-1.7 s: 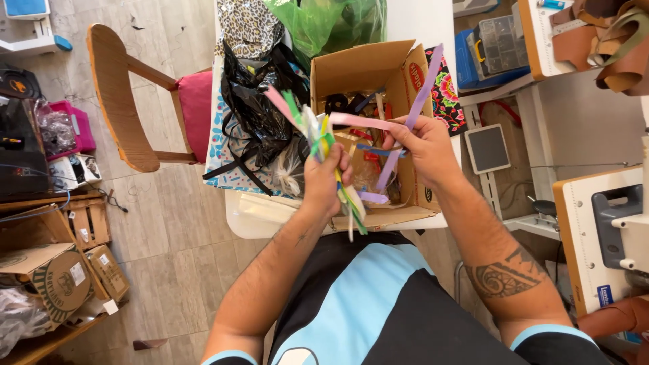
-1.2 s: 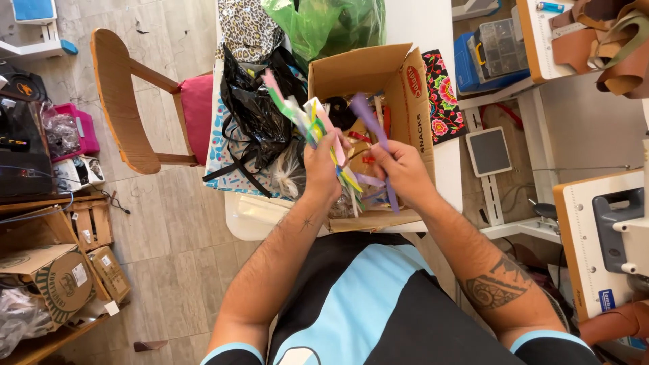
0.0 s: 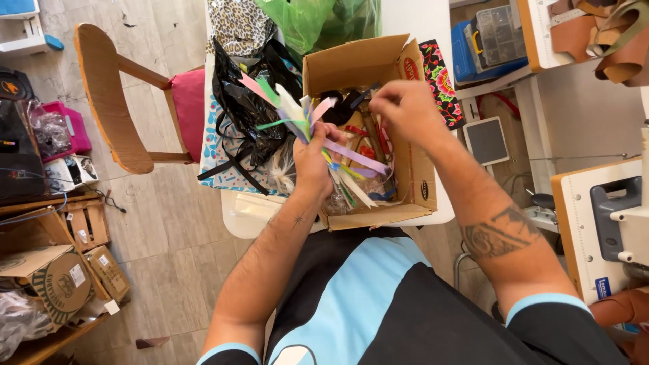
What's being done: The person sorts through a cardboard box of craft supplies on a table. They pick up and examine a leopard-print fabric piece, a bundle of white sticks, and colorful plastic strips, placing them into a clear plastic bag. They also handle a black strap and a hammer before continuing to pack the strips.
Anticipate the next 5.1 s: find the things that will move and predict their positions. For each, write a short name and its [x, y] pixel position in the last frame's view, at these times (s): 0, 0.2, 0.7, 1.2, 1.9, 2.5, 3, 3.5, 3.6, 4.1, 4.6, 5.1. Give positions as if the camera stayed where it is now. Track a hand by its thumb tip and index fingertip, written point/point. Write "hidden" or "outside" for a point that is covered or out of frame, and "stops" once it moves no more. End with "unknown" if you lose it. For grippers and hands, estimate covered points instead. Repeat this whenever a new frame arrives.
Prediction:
bunch of colorful ribbon strips: [314, 142] [310, 147] [297, 169] [298, 147] [304, 146] [270, 150] [277, 143] [280, 142] [279, 145] [282, 146] [297, 140] [276, 147]
red ribbon bow: hidden hidden hidden hidden hidden hidden [335, 104] [284, 136] [283, 138] [276, 134] [294, 125] [272, 138]
left hand: [319, 120]/[325, 130] [308, 124]/[323, 139] [308, 153]/[318, 168] [309, 128]/[318, 143] [315, 130]/[329, 138] [284, 133]/[290, 130] [292, 127]/[297, 124] [290, 132]/[296, 127] [292, 134]/[298, 132] [285, 125]/[301, 136] [300, 120]/[310, 121] [280, 130]/[291, 133]
right hand: [370, 101]/[371, 104] [361, 119]/[374, 117] [372, 119]/[374, 100] [388, 91]/[404, 69] [365, 131]/[366, 123] [358, 140]/[358, 139] [334, 94]/[334, 88] [355, 98]/[350, 97] [356, 124]/[356, 120] [354, 92]/[352, 87] [312, 145]/[315, 151] [369, 138]/[372, 133]

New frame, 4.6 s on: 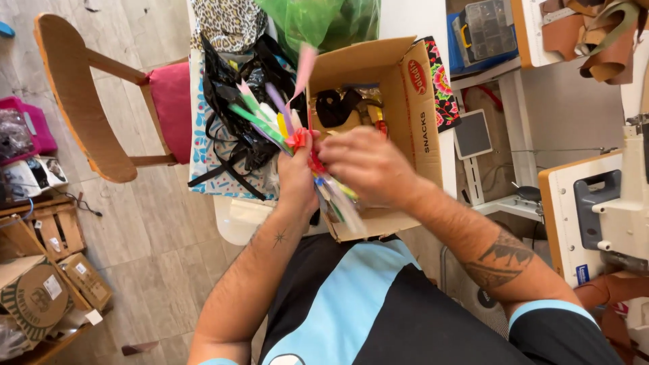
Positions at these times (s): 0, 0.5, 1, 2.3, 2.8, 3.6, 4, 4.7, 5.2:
bunch of colorful ribbon strips: [302, 154] [281, 164] [277, 171] [275, 177] [317, 183] [331, 197] [300, 227] [268, 179] [406, 268]
claw hammer: [367, 114] [367, 114] [371, 116] [601, 70] [460, 75] [407, 42] stops
black strap: [335, 106] [335, 106] [335, 106] [335, 106] [335, 106] [335, 106] [335, 120] [368, 153] [435, 288]
red ribbon bow: [298, 139] [277, 154] [275, 161] [274, 170] [315, 179] [327, 194] [297, 222] [281, 187] [414, 276]
left hand: [305, 133]/[315, 134] [285, 146]/[296, 148] [284, 153]/[295, 154] [286, 163]/[297, 167] [330, 169]/[337, 168] [333, 183]/[343, 180] [303, 210]/[315, 206] [297, 187]/[298, 183] [418, 281]/[433, 278]
right hand: [329, 169]/[330, 173] [366, 142]/[368, 136] [368, 112]/[370, 118] outside/[634, 60] [445, 77]/[452, 75] [437, 8]/[435, 10] [339, 116]/[340, 104] [381, 165]/[395, 146] [440, 294]/[457, 262]

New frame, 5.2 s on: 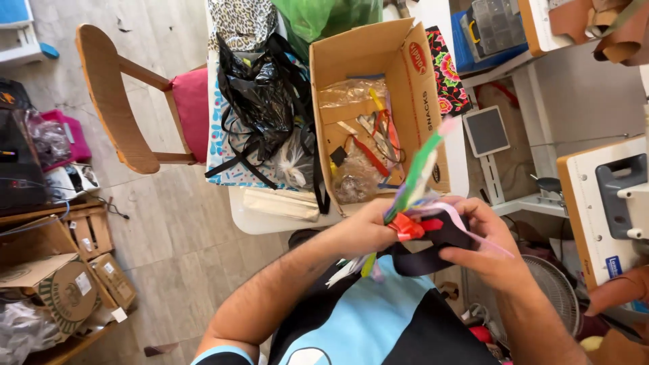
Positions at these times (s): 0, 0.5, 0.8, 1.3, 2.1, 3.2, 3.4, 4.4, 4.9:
bunch of colorful ribbon strips: [400, 218] [436, 222] [429, 246] [335, 266] [308, 335] [374, 117] [371, 108] [362, 137] [362, 137]
black strap: [431, 241] [471, 246] [501, 281] [444, 357] outside outside outside outside outside
red ribbon bow: [408, 226] [435, 227] [418, 253] [330, 268] [317, 329] hidden hidden [336, 152] [336, 152]
left hand: [412, 231]/[426, 226] [460, 236]/[455, 235] [447, 271]/[449, 267] [350, 287]/[349, 282] [325, 353]/[328, 346] [385, 132]/[387, 132] [380, 125]/[384, 121] outside outside
right hand: [438, 251]/[456, 221] [465, 259]/[480, 222] [509, 291]/[544, 266] outside outside outside outside outside outside

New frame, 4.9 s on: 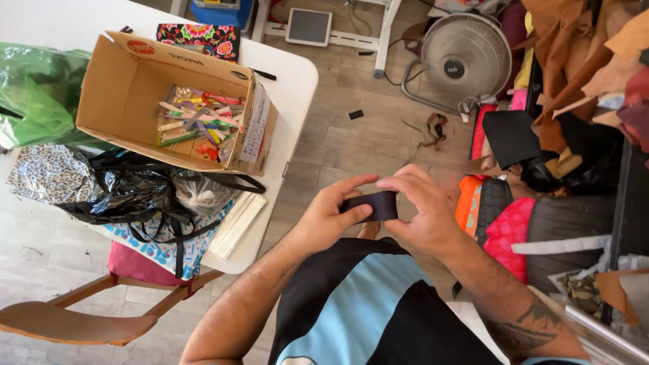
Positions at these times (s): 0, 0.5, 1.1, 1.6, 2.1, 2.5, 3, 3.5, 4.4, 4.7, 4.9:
black strap: [373, 207] [369, 229] [356, 260] [360, 245] [367, 224] [371, 216] [366, 208] [370, 218] [374, 214] stops
left hand: [370, 207]/[376, 175] [379, 232]/[383, 189] [366, 268]/[369, 228] [366, 248]/[361, 187] [366, 239]/[382, 174] [385, 225]/[391, 172] [375, 219]/[383, 165] [372, 221]/[386, 167] [379, 218]/[388, 169] [384, 220]/[389, 171] [379, 214]/[387, 169]
right hand: [386, 207]/[376, 181] [372, 225]/[361, 217] [395, 308]/[377, 279] [358, 263]/[361, 231] [364, 246]/[362, 209] [368, 227]/[374, 196] [360, 231]/[371, 182] [358, 232]/[365, 198] [363, 226]/[371, 190] stops

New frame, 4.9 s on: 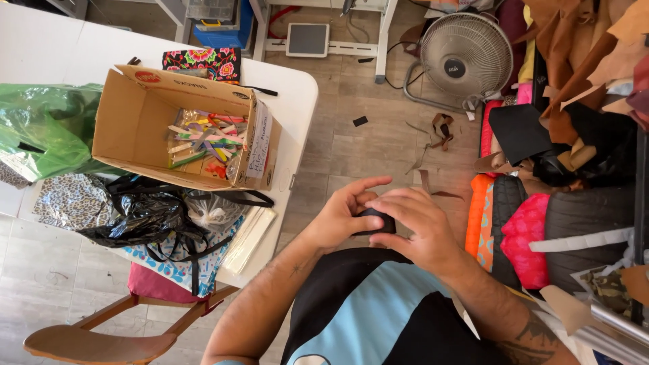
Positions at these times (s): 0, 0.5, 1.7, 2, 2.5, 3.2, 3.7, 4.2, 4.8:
black strap: [376, 222] [385, 225] [375, 232] [378, 235] [371, 231] [377, 204] [383, 206] [379, 208] [407, 205]
left hand: [384, 223]/[389, 178] [387, 230]/[394, 174] [382, 241]/[384, 187] [380, 245]/[388, 188] [370, 239]/[381, 186] [380, 227]/[364, 194] [382, 217]/[387, 201] [390, 219]/[387, 188] [418, 217]/[420, 187]
right hand: [368, 235]/[373, 200] [379, 244]/[382, 203] [371, 241]/[374, 211] [373, 258]/[376, 215] [376, 252]/[377, 213] [386, 220]/[388, 187] [393, 209]/[391, 185] [385, 206]/[384, 185] [409, 209]/[420, 192]

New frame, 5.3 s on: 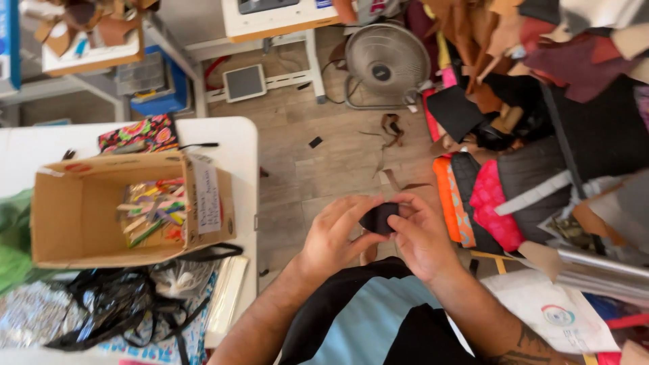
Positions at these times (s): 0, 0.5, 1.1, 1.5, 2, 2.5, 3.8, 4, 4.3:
black strap: [380, 218] [376, 277] [414, 309] [462, 307] [531, 297] [491, 246] [532, 224] [557, 250] outside
left hand: [390, 234]/[379, 203] [380, 298]/[378, 282] [414, 323]/[407, 305] [459, 305]/[466, 293] [508, 316]/[519, 304] [472, 241]/[461, 225] [524, 217]/[540, 219] [532, 238]/[553, 240] [487, 257]/[497, 256]
right hand: [388, 218]/[389, 200] [383, 277]/[382, 258] [418, 318]/[421, 295] [457, 328]/[462, 315] [554, 312]/[554, 280] [487, 258]/[505, 236] [524, 232]/[534, 222] [559, 258]/[582, 249] outside

